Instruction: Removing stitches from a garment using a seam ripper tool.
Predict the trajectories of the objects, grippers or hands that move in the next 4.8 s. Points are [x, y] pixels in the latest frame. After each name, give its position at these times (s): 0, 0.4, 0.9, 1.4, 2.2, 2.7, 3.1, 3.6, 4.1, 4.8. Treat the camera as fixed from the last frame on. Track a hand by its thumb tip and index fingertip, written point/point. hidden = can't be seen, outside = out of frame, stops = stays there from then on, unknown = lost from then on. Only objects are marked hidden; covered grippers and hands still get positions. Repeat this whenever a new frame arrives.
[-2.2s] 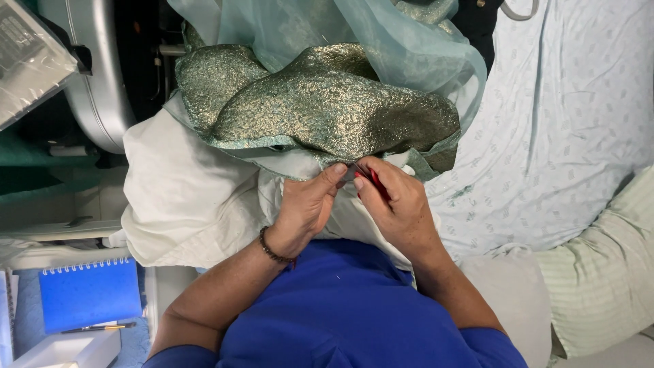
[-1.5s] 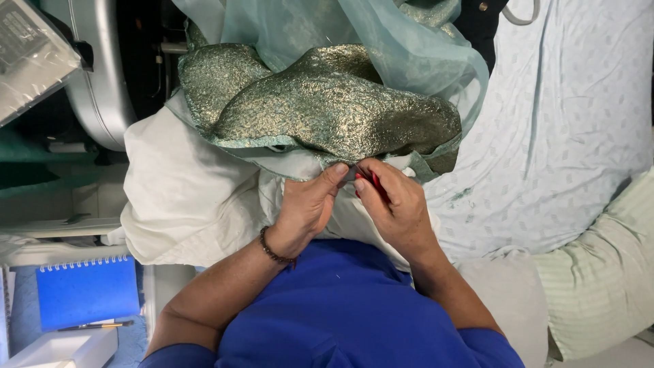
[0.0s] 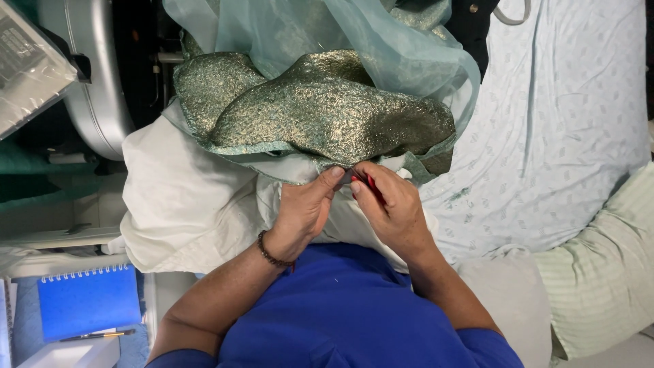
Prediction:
left hand: [350, 166]/[338, 147] [347, 166]/[334, 143] [348, 167]/[336, 146] [347, 165]/[335, 147] [348, 165]/[336, 146] [347, 168]/[332, 143] [346, 167]/[331, 142] [349, 167]/[337, 151] [350, 166]/[338, 157] [351, 163]/[343, 163]
right hand: [355, 182]/[354, 170] [355, 183]/[354, 172] [354, 181]/[354, 171] [351, 182]/[351, 170] [351, 183]/[353, 170] [352, 183]/[352, 172] [351, 184]/[354, 167] [357, 186]/[365, 164] [347, 189]/[359, 162] [349, 190]/[359, 145]

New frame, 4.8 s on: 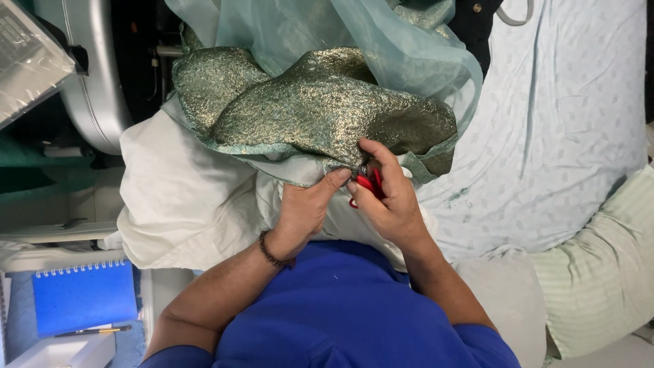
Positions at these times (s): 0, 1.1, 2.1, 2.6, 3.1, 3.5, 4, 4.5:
small red-handled scissors: [366, 183] [368, 183] [367, 186] [371, 180] [384, 178] [384, 177] [382, 186] [380, 184]
left hand: [355, 160]/[347, 160] [356, 166]/[347, 167] [353, 162]/[344, 165] [344, 160]/[333, 150] [339, 161]/[334, 148] [349, 170]/[342, 156] [355, 172]/[345, 158] [366, 162]/[350, 157]
right hand: [351, 188]/[362, 143] [350, 190]/[365, 140] [356, 189]/[368, 139] [359, 186]/[370, 136] [364, 174]/[385, 138] [366, 172]/[381, 144] [365, 184]/[367, 173] [364, 181]/[366, 169]

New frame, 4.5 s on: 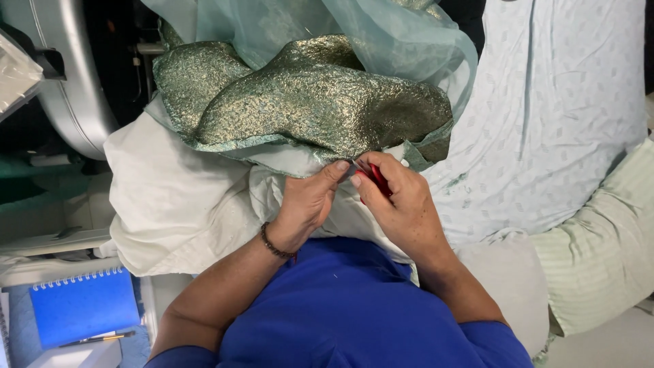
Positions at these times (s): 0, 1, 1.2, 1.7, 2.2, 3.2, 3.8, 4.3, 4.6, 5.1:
left hand: [359, 155]/[343, 151] [349, 163]/[333, 142] [349, 166]/[334, 145] [351, 167]/[335, 143] [350, 164]/[335, 142] [348, 165]/[336, 147] [351, 165]/[336, 142] [348, 166]/[335, 147] [352, 161]/[335, 139] [353, 154]/[336, 134]

